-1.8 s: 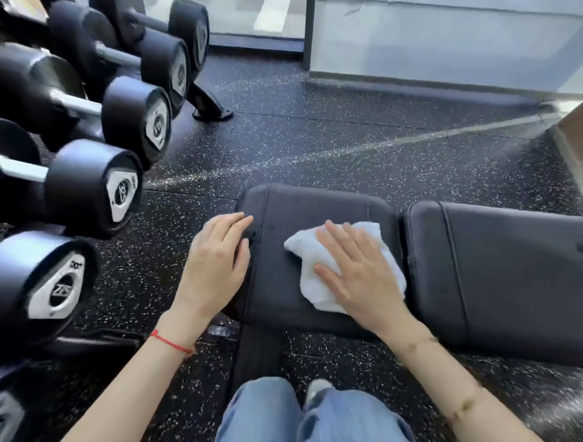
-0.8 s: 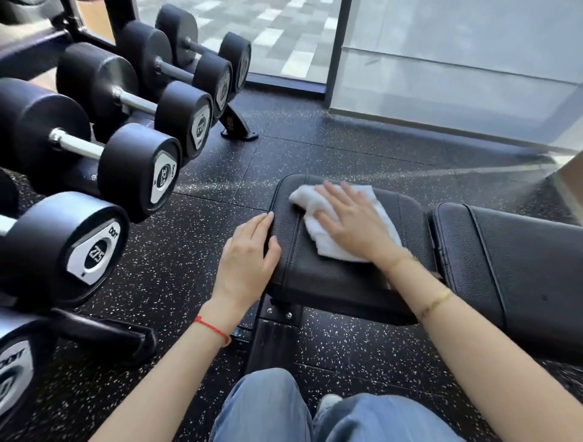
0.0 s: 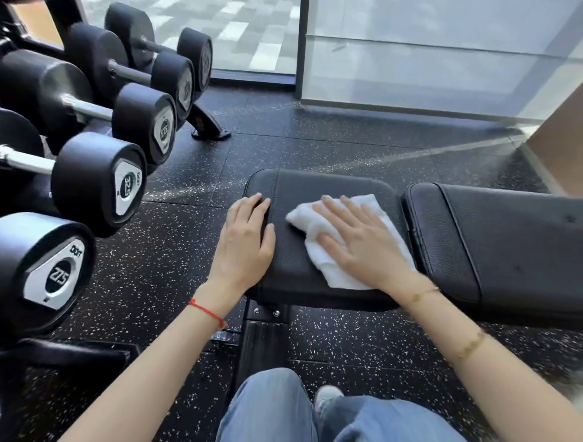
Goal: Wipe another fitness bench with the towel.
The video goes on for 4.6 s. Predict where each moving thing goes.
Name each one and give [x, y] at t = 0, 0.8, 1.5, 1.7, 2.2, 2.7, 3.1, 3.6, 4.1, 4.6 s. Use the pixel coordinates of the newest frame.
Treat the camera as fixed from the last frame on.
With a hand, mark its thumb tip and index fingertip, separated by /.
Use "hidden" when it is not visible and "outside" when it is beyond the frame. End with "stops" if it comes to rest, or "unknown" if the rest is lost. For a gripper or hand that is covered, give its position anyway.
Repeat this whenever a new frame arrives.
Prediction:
white towel: [351, 241] [365, 216] [350, 287] [351, 285] [351, 283] [321, 283] [320, 284] [370, 273] [382, 249] [378, 274]
left hand: [268, 225]/[263, 201] [271, 224]/[264, 199] [267, 226]/[274, 208] [267, 227]/[275, 208] [268, 226]/[277, 209] [268, 226]/[277, 208] [268, 226]/[277, 208] [269, 227]/[277, 209] [278, 225]/[280, 208] [308, 230]/[308, 207]
right hand: [321, 234]/[317, 204] [340, 209]/[340, 181] [315, 301]/[324, 257] [310, 298]/[323, 254] [308, 289]/[333, 245] [281, 296]/[297, 252] [281, 295]/[298, 252] [333, 258]/[349, 225] [354, 226]/[363, 200] [346, 266]/[360, 236]

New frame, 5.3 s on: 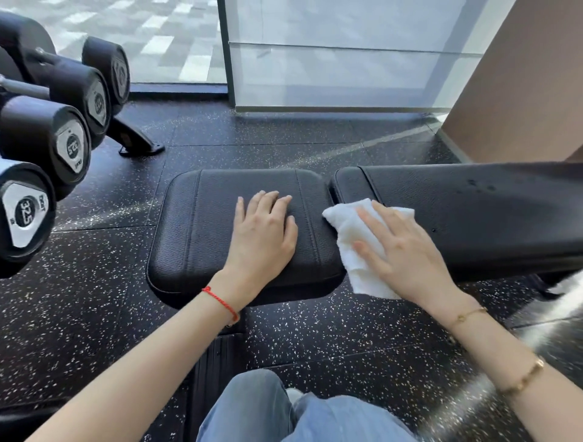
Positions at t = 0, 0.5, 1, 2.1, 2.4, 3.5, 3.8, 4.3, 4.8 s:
white towel: [372, 246] [393, 246] [398, 247] [405, 206] [374, 213] [434, 226] [436, 186] [436, 259] [425, 261]
left hand: [290, 215]/[286, 192] [313, 226]/[306, 200] [313, 225]/[309, 201] [317, 225]/[307, 199] [318, 224]/[308, 197] [361, 227]/[340, 207] [359, 227]/[340, 207] [346, 226]/[339, 206] [345, 223]/[339, 204]
right hand: [360, 242]/[364, 210] [381, 237]/[385, 208] [388, 240]/[377, 211] [394, 200]/[384, 175] [355, 213]/[341, 184] [422, 222]/[401, 195] [422, 175]/[413, 159] [414, 283]/[404, 238] [399, 276]/[398, 233]

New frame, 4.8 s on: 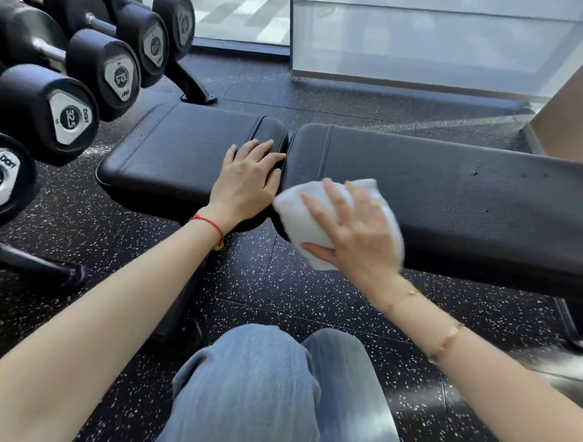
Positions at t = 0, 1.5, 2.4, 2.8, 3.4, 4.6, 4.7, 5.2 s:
white towel: [339, 224] [332, 221] [402, 199] [471, 188] [454, 162] [435, 241] [395, 233] [410, 235]
left hand: [277, 169]/[282, 152] [278, 172]/[280, 154] [315, 170]/[317, 152] [334, 169]/[334, 149] stops
right hand: [308, 231]/[317, 187] [297, 228]/[319, 185] [373, 184]/[393, 158] [445, 175]/[465, 153] [429, 147]/[442, 131] [388, 251]/[410, 203] [357, 245]/[381, 197] [369, 245]/[399, 199]

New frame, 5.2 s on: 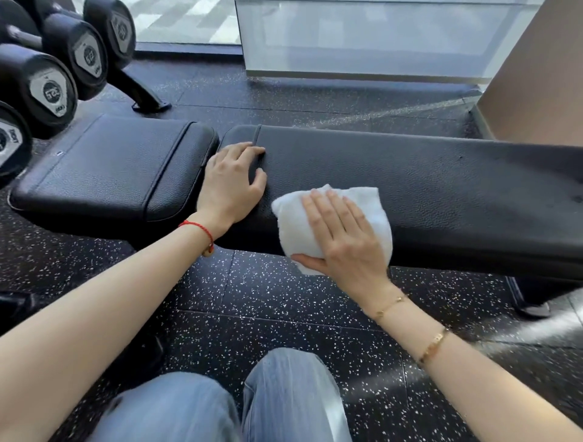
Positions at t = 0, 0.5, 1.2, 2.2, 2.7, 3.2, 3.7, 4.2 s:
white towel: [332, 228] [349, 223] [398, 221] [496, 231] [474, 242] [476, 245] [445, 241] [481, 195]
left hand: [258, 169]/[259, 150] [259, 170]/[258, 150] [308, 167]/[306, 143] [356, 182]/[351, 158] [353, 180]/[349, 158] [354, 179]/[349, 155] [355, 180]/[349, 155] [402, 177]/[391, 157]
right hand: [295, 242]/[318, 193] [310, 216]/[345, 180] [371, 206]/[390, 177] [470, 243]/[458, 192] [442, 260]/[455, 211] [444, 258]/[459, 215] [418, 259]/[433, 210] [461, 184]/[464, 154]

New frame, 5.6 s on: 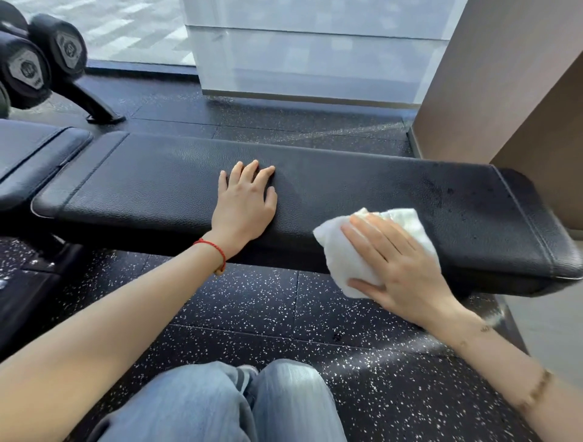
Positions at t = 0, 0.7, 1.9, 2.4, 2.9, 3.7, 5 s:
white towel: [376, 251] [330, 245] [349, 251] [343, 215] [352, 204] [424, 236] [503, 264]
left hand: [270, 187]/[269, 165] [268, 188]/[268, 166] [269, 188]/[269, 166] [269, 188]/[269, 166] [269, 188]/[269, 168] [351, 188]/[350, 161] [377, 193]/[370, 172]
right hand: [348, 274]/[352, 222] [298, 261]/[316, 208] [315, 261]/[336, 214] [315, 203]/[332, 173] [328, 193]/[341, 166] [408, 222]/[414, 215] [464, 284]/[480, 233]

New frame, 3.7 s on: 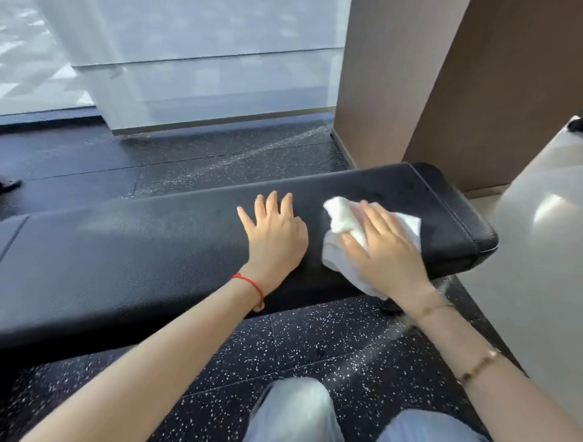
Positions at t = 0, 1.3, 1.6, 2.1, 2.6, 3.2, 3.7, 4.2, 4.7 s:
white towel: [370, 244] [438, 252] [389, 260] [391, 260] [382, 210] [369, 204] [403, 186] [418, 189] [446, 251]
left hand: [293, 217]/[285, 191] [318, 215]/[307, 195] [318, 216]/[307, 195] [318, 216]/[307, 195] [319, 216]/[307, 194] [325, 217]/[308, 196] [323, 216]/[307, 196] [319, 225]/[307, 206] [316, 225]/[306, 207]
right hand: [352, 237]/[356, 226] [413, 279]/[413, 230] [369, 283]/[368, 235] [371, 286]/[371, 236] [365, 202]/[366, 175] [350, 201]/[345, 173] [384, 177]/[383, 159] [401, 176]/[401, 158] [429, 280]/[419, 228]

